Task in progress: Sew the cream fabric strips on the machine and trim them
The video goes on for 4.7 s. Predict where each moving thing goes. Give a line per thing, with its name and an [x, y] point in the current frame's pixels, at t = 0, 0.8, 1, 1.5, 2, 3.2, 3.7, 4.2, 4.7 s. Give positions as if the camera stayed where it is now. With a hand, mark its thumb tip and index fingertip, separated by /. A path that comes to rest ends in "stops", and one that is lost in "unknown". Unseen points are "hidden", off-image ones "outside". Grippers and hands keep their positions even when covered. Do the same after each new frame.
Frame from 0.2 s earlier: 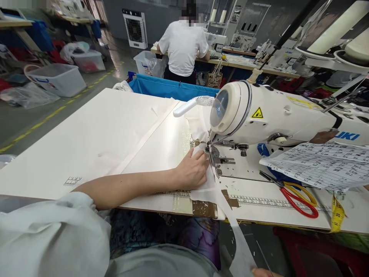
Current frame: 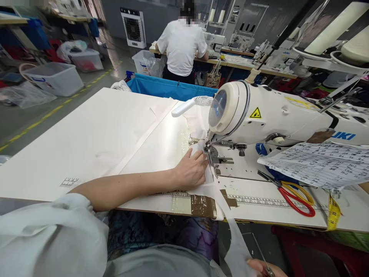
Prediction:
cream fabric piece: [214, 189] [214, 182] [214, 182] [205, 184] [207, 182] [207, 172] [211, 182] [205, 158] [205, 158]
wooden-handled awl: hidden [248, 234] [244, 231] [218, 224] [224, 225] [221, 192] [230, 201] [216, 167] [215, 164]
left hand: [206, 173]/[207, 163] [206, 173]/[207, 162] [208, 172]/[207, 162] [204, 168]/[205, 161] [204, 167]/[206, 156] [204, 166]/[205, 157] [202, 154]/[204, 155] [204, 152]/[204, 155] [205, 151]/[204, 154]

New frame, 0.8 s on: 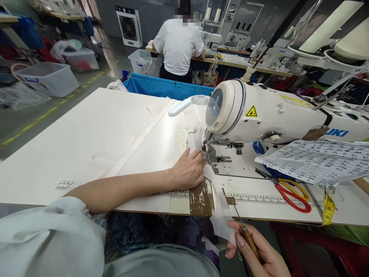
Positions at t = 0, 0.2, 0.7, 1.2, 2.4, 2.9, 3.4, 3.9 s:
cream fabric piece: [212, 181] [212, 181] [204, 183] [205, 181] [205, 172] [209, 181] [203, 158] [203, 157]
wooden-handled awl: [246, 232] [242, 229] [217, 223] [223, 224] [219, 192] [227, 199] [214, 166] [212, 163]
left hand: [204, 172]/[205, 162] [206, 171]/[205, 161] [202, 168]/[203, 160] [202, 166]/[204, 156] [202, 165]/[203, 157] [200, 153]/[201, 155] [202, 152]/[202, 154] [203, 150]/[202, 153]
right hand: [232, 238]/[223, 222] [229, 231]/[221, 216] [209, 222]/[202, 213] [215, 224]/[208, 213] [212, 191]/[206, 188] [220, 200]/[211, 187] [219, 175]/[215, 169] [216, 172]/[211, 165]

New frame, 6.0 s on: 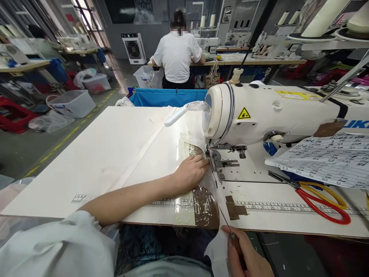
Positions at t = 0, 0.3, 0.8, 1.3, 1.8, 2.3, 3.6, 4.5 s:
cream fabric piece: [214, 189] [217, 189] [217, 199] [214, 208] [211, 200] [207, 193] [203, 175] [203, 174]
wooden-handled awl: hidden [237, 230] [236, 224] [235, 208] [227, 189] [223, 182] [216, 174] [217, 174]
left hand: [203, 170]/[209, 166] [199, 168]/[210, 163] [201, 168]/[209, 163] [202, 165]/[210, 164] [201, 164]/[208, 166] [201, 165]/[207, 161] [207, 154]/[203, 160] [207, 155]/[204, 159]

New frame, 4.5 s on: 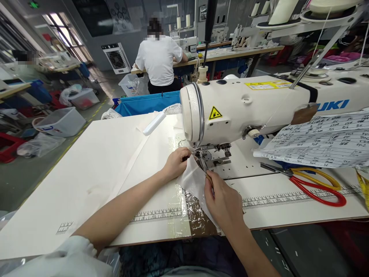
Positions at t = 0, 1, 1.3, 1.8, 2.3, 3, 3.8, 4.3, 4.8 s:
cream fabric piece: [194, 178] [194, 177] [194, 177] [194, 177] [194, 181] [202, 202] [204, 203] [202, 195] [198, 185]
wooden-handled awl: [207, 176] [208, 177] [207, 176] [208, 176] [207, 176] [217, 208] [211, 197] [208, 193] [204, 184]
left hand: [196, 157]/[194, 161] [198, 158]/[194, 162] [195, 158]/[194, 160] [193, 156]/[191, 160] [192, 160]/[197, 164] [195, 177]/[203, 168] [199, 183]/[202, 168] [199, 185]/[203, 171] [195, 174]/[198, 163]
right hand: [210, 178]/[207, 173] [211, 179]/[206, 173] [209, 178]/[205, 172] [209, 178]/[206, 172] [209, 179]/[209, 173] [223, 222]/[217, 207] [217, 206]/[211, 198] [214, 202]/[209, 195] [209, 191]/[205, 184]

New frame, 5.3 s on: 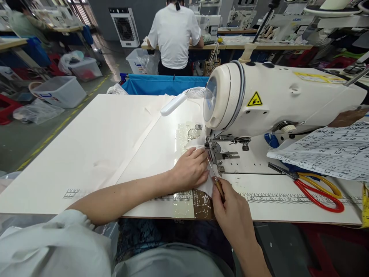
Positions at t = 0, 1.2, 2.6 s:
cream fabric piece: [204, 169] [197, 144] [195, 136]
wooden-handled awl: [217, 183] [239, 197] [206, 170]
left hand: [209, 171]/[209, 161] [209, 175]/[210, 164] [205, 163]/[204, 159]
right hand: [217, 187]/[211, 182] [232, 195]/[228, 190] [207, 176]/[206, 168]

